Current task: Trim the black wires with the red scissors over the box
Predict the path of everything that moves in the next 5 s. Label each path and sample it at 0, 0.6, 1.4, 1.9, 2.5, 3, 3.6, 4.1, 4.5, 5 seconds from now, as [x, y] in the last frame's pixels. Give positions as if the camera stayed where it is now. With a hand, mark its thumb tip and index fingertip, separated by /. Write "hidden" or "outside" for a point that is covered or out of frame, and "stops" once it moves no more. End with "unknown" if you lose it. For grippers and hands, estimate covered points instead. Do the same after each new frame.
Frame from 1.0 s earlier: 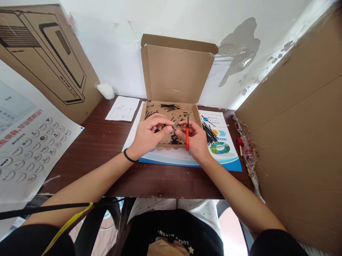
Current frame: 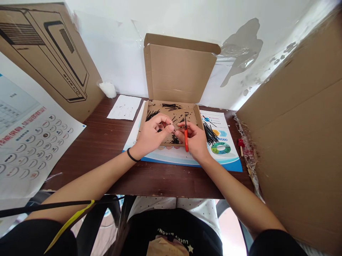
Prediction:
left hand: [176, 126]/[171, 127] [174, 123]/[170, 123] [174, 122]/[171, 127] [172, 121]/[170, 125] [168, 118]/[166, 122] [174, 124]/[171, 127] [174, 124]/[173, 127] [175, 128]/[174, 128] [176, 129]/[175, 131] [177, 134]/[177, 137]
right hand: [172, 135]/[178, 127] [172, 136]/[173, 129] [170, 138]/[173, 132] [171, 138]/[172, 132] [171, 137]/[174, 132] [176, 132]/[177, 125] [170, 134]/[174, 129] [169, 135]/[174, 132] [169, 135]/[175, 133] [171, 137]/[174, 136]

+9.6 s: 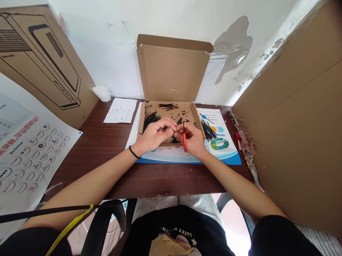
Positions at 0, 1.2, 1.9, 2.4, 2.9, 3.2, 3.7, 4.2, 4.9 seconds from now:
left hand: [175, 131]/[175, 132] [173, 126]/[174, 126] [178, 133]/[182, 133] [178, 131]/[178, 128] [178, 132]/[176, 132] stops
right hand: [172, 135]/[175, 132] [173, 134]/[176, 125] [175, 133]/[175, 127] [175, 131]/[176, 125] [173, 131]/[174, 127] stops

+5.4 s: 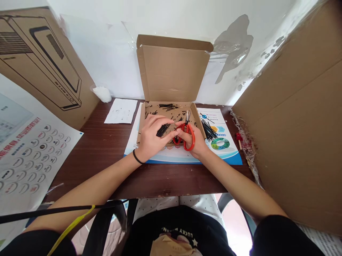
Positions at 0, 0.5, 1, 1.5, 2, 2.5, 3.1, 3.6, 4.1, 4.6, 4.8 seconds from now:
short black wire: hidden hidden hidden hidden hidden hidden [168, 127] [171, 125] [172, 126] [173, 128] [175, 131]
left hand: [178, 131]/[173, 124] [167, 120]/[165, 124] [173, 127]/[171, 128] [168, 120]/[166, 123] [160, 118]/[160, 110] [161, 120]/[162, 118] [166, 118]/[166, 118] [169, 121]/[169, 121] [174, 127]/[173, 126] [171, 124]/[170, 125] [171, 123]/[171, 126]
right hand: [175, 130]/[176, 126] [173, 133]/[173, 128] [173, 132]/[177, 123] [174, 136]/[174, 126] [175, 132]/[175, 127] [182, 126]/[182, 122] [178, 128]/[178, 123] [173, 134]/[174, 127] [173, 134]/[174, 127] [174, 130]/[173, 122] [181, 122]/[174, 118]

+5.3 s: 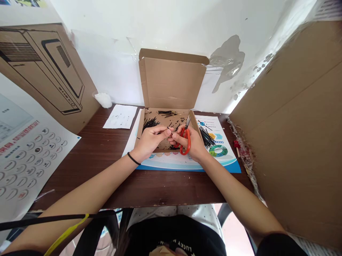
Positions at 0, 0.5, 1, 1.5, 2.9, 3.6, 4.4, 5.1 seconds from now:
short black wire: [172, 131] [173, 134] [171, 137] [176, 127] [171, 130] [168, 131] [169, 137] [172, 134]
left hand: [173, 130]/[172, 133] [175, 136]/[172, 138] [175, 138]/[167, 147] [167, 125]/[167, 128] [175, 130]/[175, 133] [169, 127]/[171, 128] [172, 128]/[173, 129] [177, 135]/[177, 132]
right hand: [172, 135]/[179, 133] [173, 138]/[176, 133] [169, 139]/[175, 138] [179, 129]/[179, 128] [175, 136]/[174, 136] [174, 133]/[177, 130] [174, 134]/[176, 132] [171, 139]/[175, 135]

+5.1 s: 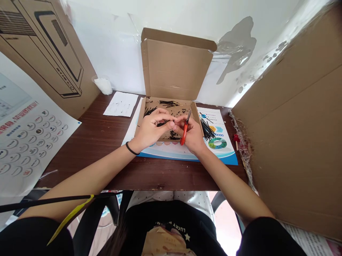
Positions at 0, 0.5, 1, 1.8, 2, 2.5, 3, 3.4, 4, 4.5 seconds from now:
short black wire: [172, 122] [173, 122] [168, 133] [173, 125] [173, 126] [170, 121] [172, 123] [173, 122] [166, 120] hidden
left hand: [177, 124]/[177, 121] [178, 124]/[175, 119] [177, 125]/[175, 122] [177, 124]/[175, 123] [176, 121]/[174, 122] [173, 117]/[170, 121] [175, 120]/[172, 120] [176, 120]/[175, 124] [162, 120]/[165, 123] [164, 117]/[166, 117]
right hand: [170, 127]/[175, 124] [169, 129]/[173, 126] [168, 131]/[173, 126] [170, 128]/[174, 126] [170, 129]/[176, 125] [170, 129]/[176, 123] [171, 129]/[177, 122] [173, 127]/[178, 124] [185, 130]/[182, 116] [184, 122]/[187, 108]

